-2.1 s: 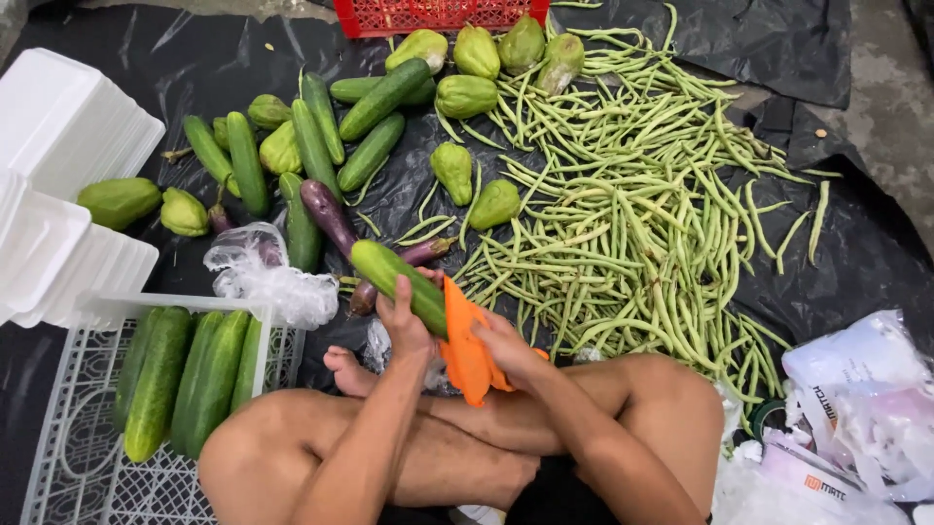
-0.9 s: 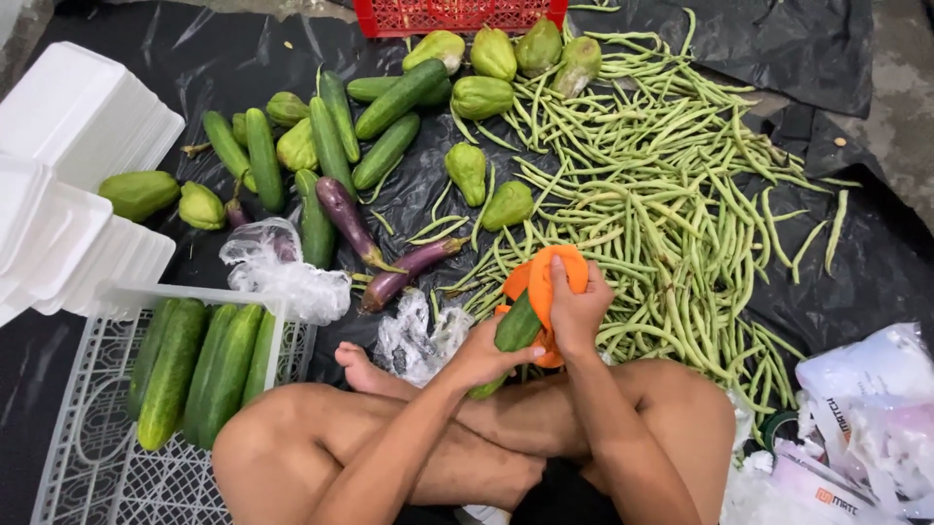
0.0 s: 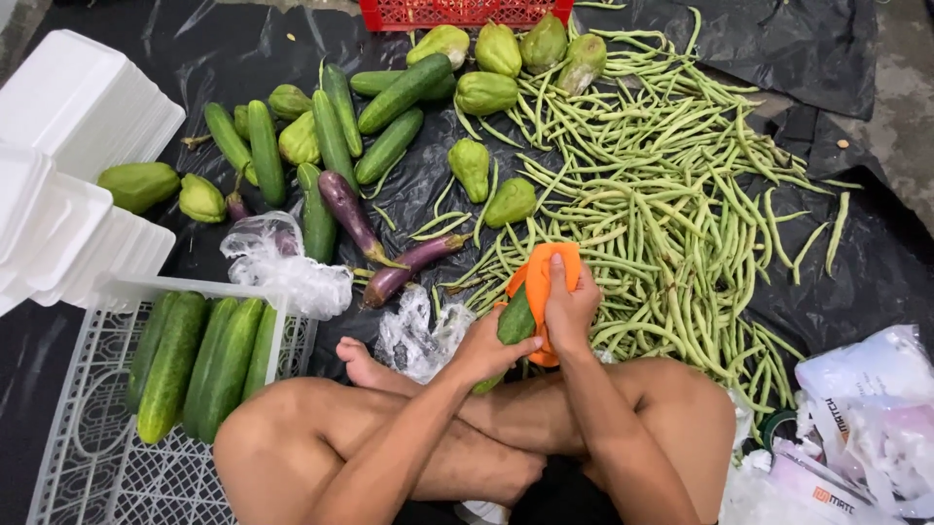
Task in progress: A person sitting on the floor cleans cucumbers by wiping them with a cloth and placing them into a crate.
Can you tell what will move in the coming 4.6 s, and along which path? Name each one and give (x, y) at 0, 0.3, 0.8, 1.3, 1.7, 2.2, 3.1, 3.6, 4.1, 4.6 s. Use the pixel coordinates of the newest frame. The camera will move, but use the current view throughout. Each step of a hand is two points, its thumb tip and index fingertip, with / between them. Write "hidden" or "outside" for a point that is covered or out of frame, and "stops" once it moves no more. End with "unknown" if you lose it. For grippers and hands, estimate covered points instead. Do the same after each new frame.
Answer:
green cucumber: (514, 324) (517, 322) (516, 325) (518, 326) (518, 327) (520, 327) (522, 327) (516, 328) (514, 340) (518, 347)
left hand: (541, 341)/(518, 324) (547, 344)/(523, 324) (540, 343)/(518, 330) (542, 346)/(520, 329) (547, 344)/(521, 330) (545, 346)/(522, 331) (546, 352)/(523, 332) (546, 347)/(524, 334) (544, 353)/(529, 343) (534, 368)/(533, 358)
right hand: (556, 256)/(549, 274) (568, 253)/(561, 265) (572, 261)/(560, 265) (562, 262)/(560, 265) (565, 257)/(558, 264) (571, 256)/(559, 269) (573, 261)/(567, 272) (554, 261)/(551, 278) (537, 272)/(527, 273) (556, 265)/(530, 270)

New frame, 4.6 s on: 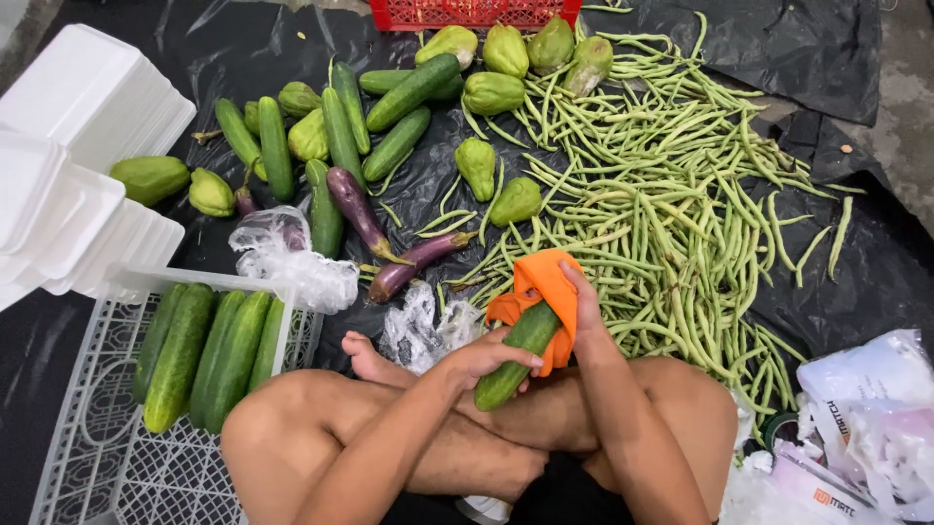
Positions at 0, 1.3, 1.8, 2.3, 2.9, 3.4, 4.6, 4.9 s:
green cucumber: (522, 344) (495, 344) (510, 337) (473, 267) (467, 259) (499, 268) (516, 328) (514, 330)
orange cloth: (543, 292) (504, 290) (520, 294) (490, 299) (490, 301) (507, 302) (540, 287) (542, 290)
left hand: (539, 365)/(538, 356) (534, 329)/(510, 317) (549, 349)/(524, 303) (473, 281)/(484, 282) (476, 270)/(466, 256) (517, 264)/(494, 262) (545, 313)/(520, 310) (539, 316)/(530, 326)
right hand: (562, 263)/(536, 268) (525, 282)/(510, 253) (537, 263)/(525, 244) (485, 307)/(496, 251) (490, 300)/(501, 265) (528, 273)/(520, 280) (573, 256)/(563, 288) (575, 253)/(566, 278)

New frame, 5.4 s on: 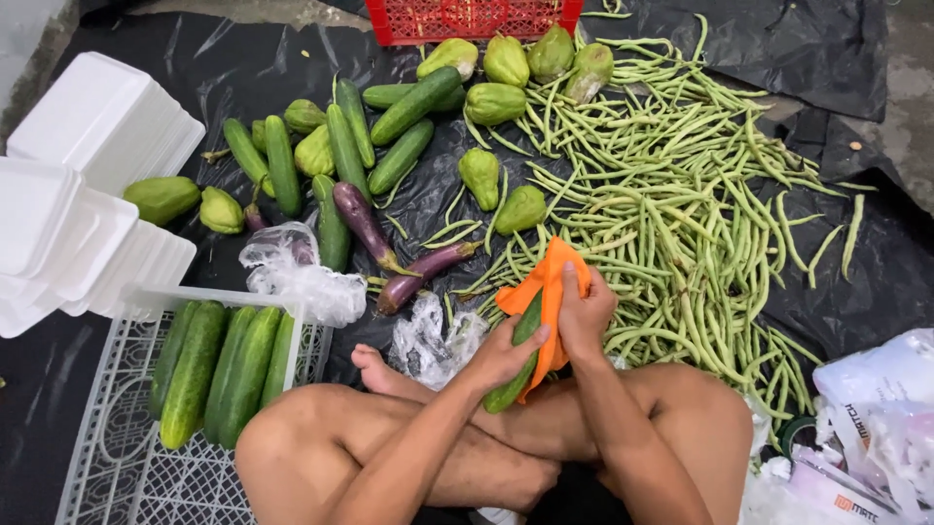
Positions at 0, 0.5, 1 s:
green cucumber: (522, 341) (515, 341) (492, 294)
orange cloth: (547, 296) (539, 299) (521, 280)
left hand: (549, 324)/(517, 321) (534, 300)/(522, 306) (512, 280)/(478, 271)
right hand: (575, 260)/(569, 298) (575, 266)/(552, 293) (508, 288)/(507, 276)

